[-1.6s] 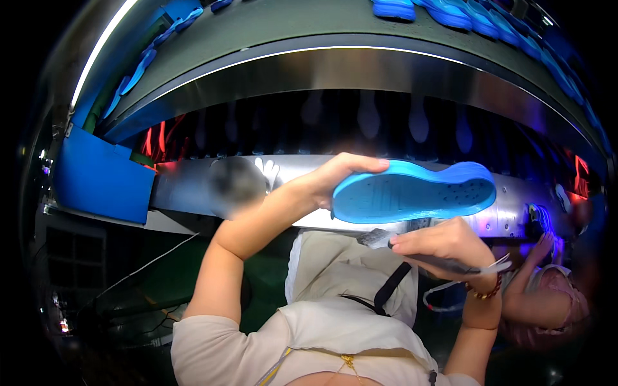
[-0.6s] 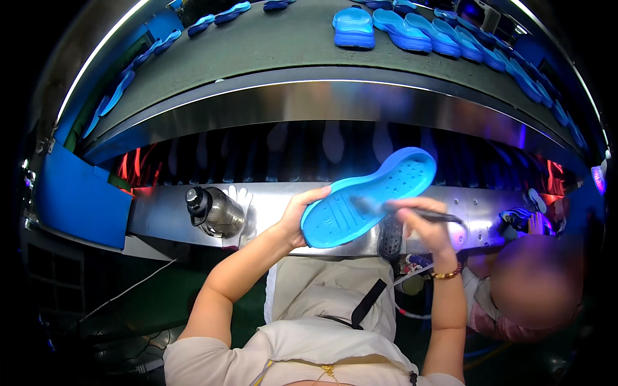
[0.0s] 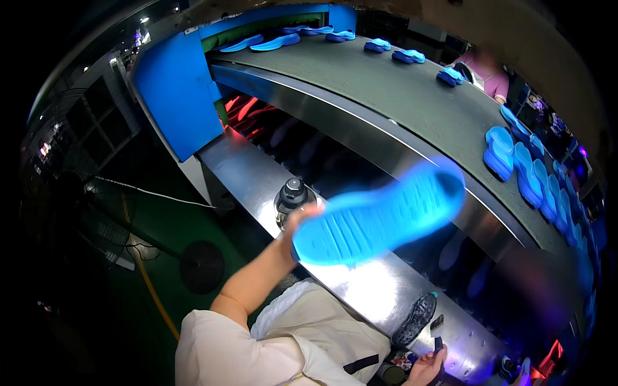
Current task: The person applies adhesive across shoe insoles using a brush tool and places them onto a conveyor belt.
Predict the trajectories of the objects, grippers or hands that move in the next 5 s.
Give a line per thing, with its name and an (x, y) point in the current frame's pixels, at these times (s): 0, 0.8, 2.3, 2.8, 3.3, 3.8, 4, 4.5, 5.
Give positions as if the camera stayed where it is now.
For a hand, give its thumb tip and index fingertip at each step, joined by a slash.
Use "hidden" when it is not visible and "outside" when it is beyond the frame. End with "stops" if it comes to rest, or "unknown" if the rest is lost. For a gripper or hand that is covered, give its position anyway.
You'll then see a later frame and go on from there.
black adhesive brush with tube: (438, 345) (419, 326) hidden hidden hidden hidden hidden hidden hidden
blue shoe sole: (379, 218) (300, 47) stops
blue shoe sole: (498, 152) (498, 152) (498, 152) (498, 152) (498, 152) (498, 152) (498, 152) (498, 152) (476, 183)
left hand: (316, 203)/(351, 211) outside outside outside outside outside (339, 385)/outside (491, 191)/(501, 157) (447, 186)/(443, 170)
right hand: (442, 348)/(438, 345) (425, 332)/(416, 323) outside outside/(453, 375) (462, 382)/(452, 366) unknown

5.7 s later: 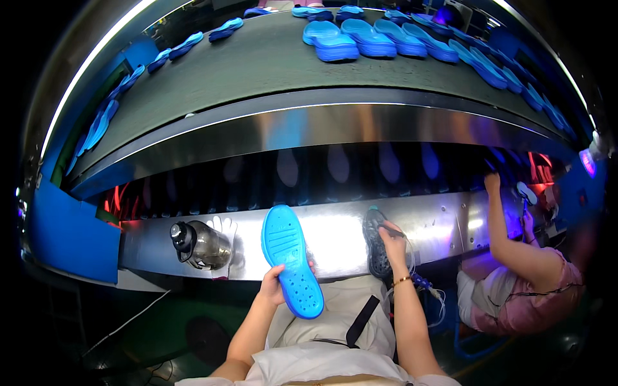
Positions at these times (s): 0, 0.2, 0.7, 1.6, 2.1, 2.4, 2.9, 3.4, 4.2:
black adhesive brush with tube: (394, 233) (400, 229) (377, 231) (379, 233) (365, 292) (373, 298) (370, 296) (364, 309) (386, 309)
blue shoe sole: (292, 261) (296, 263) (341, 253) (332, 253) (311, 237) (285, 225) (275, 213) (346, 217) (330, 272)
left hand: (283, 266)/(306, 257) (285, 264)/(309, 257) (302, 235)/(354, 237) (292, 233)/(346, 233) (264, 228)/(330, 215) (236, 230)/(301, 202) (219, 218)/(284, 186) (294, 239)/(329, 228) (308, 253)/(326, 259)
right hand: (383, 229)/(385, 226) (394, 220)/(391, 217) (373, 232)/(368, 222) (365, 238)/(361, 225) (349, 301)/(342, 291) (353, 297)/(347, 286) (358, 303)/(351, 293) (356, 317)/(346, 306) (374, 310)/(363, 303)

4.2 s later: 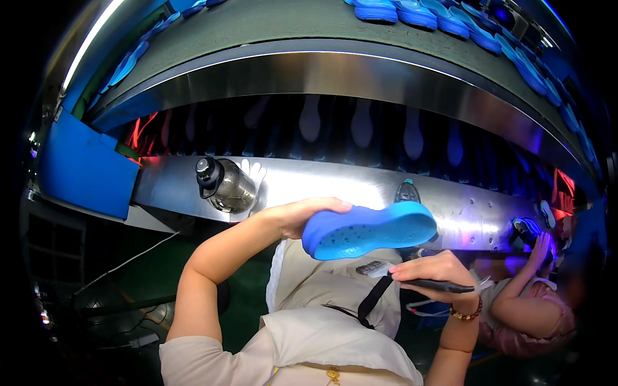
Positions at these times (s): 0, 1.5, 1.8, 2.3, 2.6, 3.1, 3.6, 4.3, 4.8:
black adhesive brush with tube: (417, 280) (397, 287) (402, 248) (411, 255) (392, 265) (409, 272) (429, 270) (424, 214) (419, 253)
blue shoe sole: (369, 231) (334, 179) (373, 153) (381, 149) (387, 141) (394, 230) (374, 230) (370, 207) (337, 179)
left hand: (353, 205)/(363, 218) (282, 149)/(347, 143) (320, 182)/(376, 172) (321, 177)/(365, 169) (325, 162)/(370, 160) (377, 200)/(383, 218) (363, 208)/(366, 220) (339, 202)/(363, 206) (281, 188)/(316, 179)
right hand: (404, 279)/(396, 269) (388, 282)/(386, 269) (395, 253)/(394, 237) (395, 262)/(402, 246) (377, 272)/(380, 257) (399, 277)/(389, 266) (415, 274)/(404, 266) (419, 208)/(417, 199) (415, 248)/(406, 244)

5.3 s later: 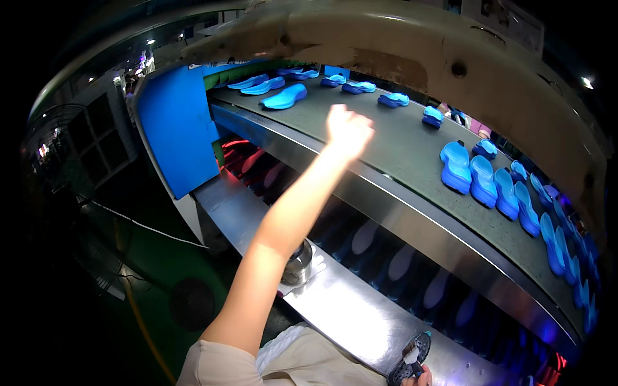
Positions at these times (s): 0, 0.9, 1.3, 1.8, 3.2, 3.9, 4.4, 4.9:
black adhesive brush with tube: (417, 370) (424, 381) (425, 366) (440, 336) outside (416, 378) (425, 376) (420, 385)
blue shoe sole: (456, 167) (405, 220) (385, 327) (395, 347) (391, 308) (394, 300) (406, 294) (447, 343)
left hand: (368, 130)/(359, 119) (366, 263)/(384, 250) (379, 330)/(399, 328) (384, 319)/(415, 342) (367, 285)/(415, 306) (368, 274)/(418, 298) (384, 273)/(432, 296) (418, 332)/(427, 336)
right hand: (424, 373)/(416, 365) (419, 377)/(424, 370) (422, 368)/(427, 359) (434, 333)/(437, 326) (402, 385)/(408, 376) (401, 382)/(407, 373) (415, 382)/(420, 374) outside/(415, 376)

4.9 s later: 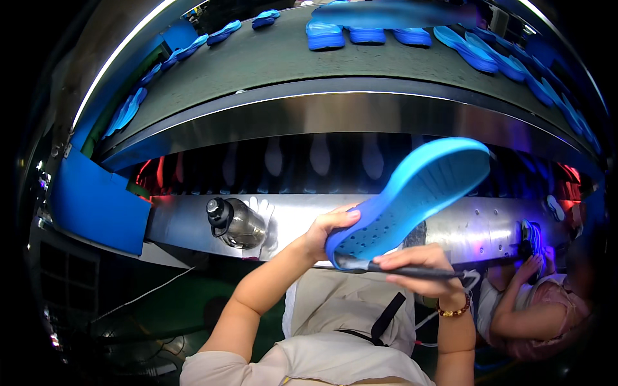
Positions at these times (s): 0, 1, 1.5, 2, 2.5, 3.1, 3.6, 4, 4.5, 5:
black adhesive brush with tube: (402, 269) (446, 266) (411, 246) (408, 255) (403, 291) (402, 292) (407, 262) (400, 264) (414, 272) (421, 291)
blue shoe sole: (409, 204) (379, 228) (355, 223) (351, 218) (346, 207) (346, 210) (347, 205) (376, 184) (406, 162) (411, 166)
left hand: (351, 213)/(379, 210) (331, 210)/(353, 218) (318, 194)/(367, 198) (309, 190)/(365, 189) (300, 191)/(362, 184) (297, 194)/(358, 188) (298, 185)/(353, 177) (333, 218)/(362, 201) (351, 189)/(385, 179) (356, 179)/(391, 180)
right hand: (393, 276)/(388, 262) (422, 272)/(416, 260) (400, 251)/(399, 240) (387, 267)/(385, 254) (389, 290)/(383, 279) (393, 292)/(389, 280) (404, 265)/(402, 255) (392, 264)/(393, 252) (403, 275)/(406, 260) (404, 294)/(402, 282)

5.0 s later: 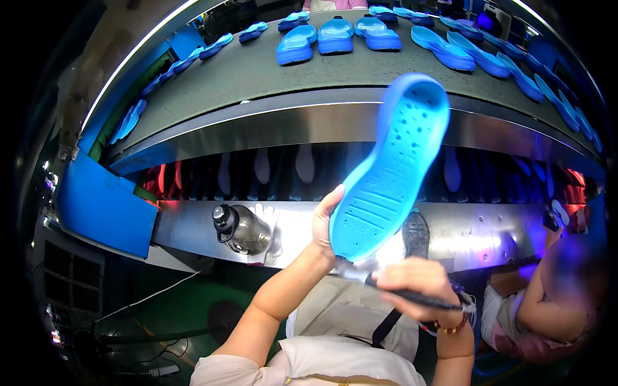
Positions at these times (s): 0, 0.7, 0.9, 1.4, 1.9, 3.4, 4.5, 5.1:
black adhesive brush with tube: (406, 292) (429, 283) (442, 289) (443, 233) (455, 259) (446, 267) (429, 245) (417, 271)
blue shoe sole: (391, 171) (390, 259) (385, 249) (384, 233) (302, 204) (148, 109) stops
blue shoe sole: (296, 45) (296, 45) (296, 45) (296, 45) (296, 45) (328, 227) (388, 258) (365, 231)
left hand: (343, 185)/(379, 185) (374, 241)/(380, 248) (366, 236)/(375, 243) (348, 233)/(372, 234) (239, 231)/(276, 212) (310, 233)/(348, 216) (346, 228)/(398, 231) (312, 221)/(379, 210)
right hand: (389, 294)/(386, 282) (422, 293)/(414, 285) (425, 297)/(419, 283) (437, 228)/(436, 219) (450, 260)/(436, 252) (448, 274)/(446, 258) (418, 248)/(419, 236) (407, 282)/(404, 267)

